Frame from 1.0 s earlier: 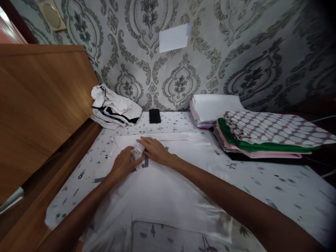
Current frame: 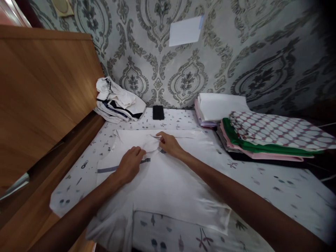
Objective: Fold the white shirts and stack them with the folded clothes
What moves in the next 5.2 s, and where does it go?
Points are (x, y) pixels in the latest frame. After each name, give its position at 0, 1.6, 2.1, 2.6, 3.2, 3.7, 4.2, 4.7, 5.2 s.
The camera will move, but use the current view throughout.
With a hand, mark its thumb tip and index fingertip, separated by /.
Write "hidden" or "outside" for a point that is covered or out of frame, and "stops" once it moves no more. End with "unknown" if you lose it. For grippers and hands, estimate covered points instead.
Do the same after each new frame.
white shirt with navy striped trim: (159, 174) (154, 170) (157, 172) (160, 175) (161, 155) (164, 159) (162, 156) (160, 156) (159, 158)
right hand: (161, 144)/(155, 138) (206, 204)/(195, 190) (248, 246)/(229, 215) (232, 231)/(219, 223) (204, 163)/(208, 169) (213, 171)/(223, 178) (216, 175)/(213, 172) (213, 176)/(211, 171) (215, 176)/(213, 173)

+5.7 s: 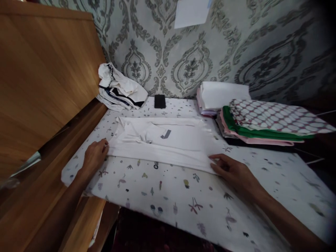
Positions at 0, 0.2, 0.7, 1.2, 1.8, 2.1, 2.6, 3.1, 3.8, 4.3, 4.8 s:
left hand: (107, 146)/(108, 145) (110, 146)/(112, 144) (121, 140)/(127, 135) (132, 121)/(134, 119) (113, 130)/(116, 128) (105, 129)/(107, 130) unknown
right hand: (210, 162)/(209, 160) (212, 164)/(210, 158) (159, 149)/(156, 144) (144, 131)/(148, 125) (150, 134)/(150, 126) (148, 134)/(149, 127) (150, 132)/(149, 124) (152, 131)/(149, 128) (150, 144)/(146, 143) (151, 144)/(146, 144) (199, 152)/(198, 151)

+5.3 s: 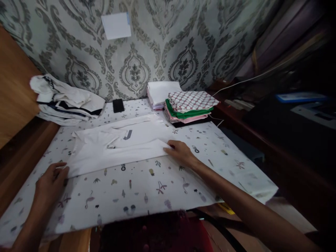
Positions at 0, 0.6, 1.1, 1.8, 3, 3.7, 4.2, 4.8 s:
left hand: (68, 168)/(65, 166) (70, 165)/(70, 162) (101, 160)/(100, 147) (127, 125)/(128, 124) (82, 136)/(80, 139) (83, 136)/(79, 138) (86, 141)/(82, 145) (84, 145)/(82, 148)
right hand: (165, 149)/(171, 152) (165, 148)/(162, 142) (149, 159)/(144, 147) (152, 119)/(149, 119) (153, 124)/(150, 126) (152, 124)/(149, 125) (135, 129)/(131, 128) (106, 146)/(94, 143)

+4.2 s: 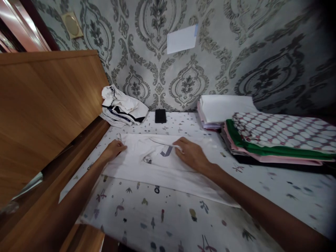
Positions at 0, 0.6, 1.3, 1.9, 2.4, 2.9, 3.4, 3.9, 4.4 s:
left hand: (127, 146)/(123, 149) (125, 151)/(123, 153) (130, 142)/(128, 141) (134, 138)/(130, 139) (133, 125)/(133, 124) (130, 133)/(130, 132) (125, 148)/(124, 148) (125, 146)/(123, 144) (118, 145)/(117, 144)
right hand: (178, 148)/(173, 145) (143, 157)/(133, 150) (134, 150)/(133, 153) (132, 160)/(128, 160) (130, 158)/(125, 158) (133, 134)/(133, 135) (141, 149)/(143, 146) (144, 143)/(143, 144) (148, 145)/(146, 142)

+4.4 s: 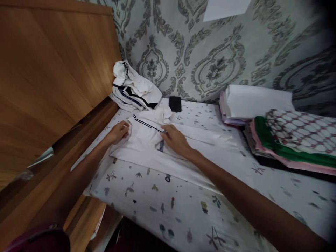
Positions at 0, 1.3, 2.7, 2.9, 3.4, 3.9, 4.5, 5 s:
left hand: (130, 129)/(130, 129) (134, 141)/(130, 144) (150, 135)/(154, 130) (159, 110)/(158, 111) (160, 109)/(158, 110) (157, 99)/(157, 100) (126, 134)/(127, 132) (123, 143)/(122, 141)
right hand: (164, 134)/(162, 131) (233, 169)/(231, 170) (215, 166)/(206, 154) (222, 149)/(216, 140) (194, 130)/(192, 130) (176, 119)/(172, 117) (162, 146)/(156, 145) (162, 146)/(156, 147)

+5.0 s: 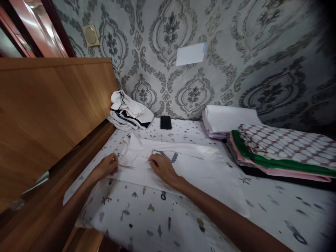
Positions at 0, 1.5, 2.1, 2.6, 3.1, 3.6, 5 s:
left hand: (117, 161)/(116, 160) (130, 138)/(127, 137) (200, 152)/(201, 154) (202, 155)/(203, 158) (202, 157)/(204, 159) (182, 150)/(185, 150) (127, 144)/(124, 147)
right hand: (153, 162)/(148, 163) (214, 150)/(214, 151) (213, 148)/(213, 147) (215, 150)/(216, 145) (208, 145)/(213, 143) (212, 143)/(211, 144) (144, 168)/(142, 164)

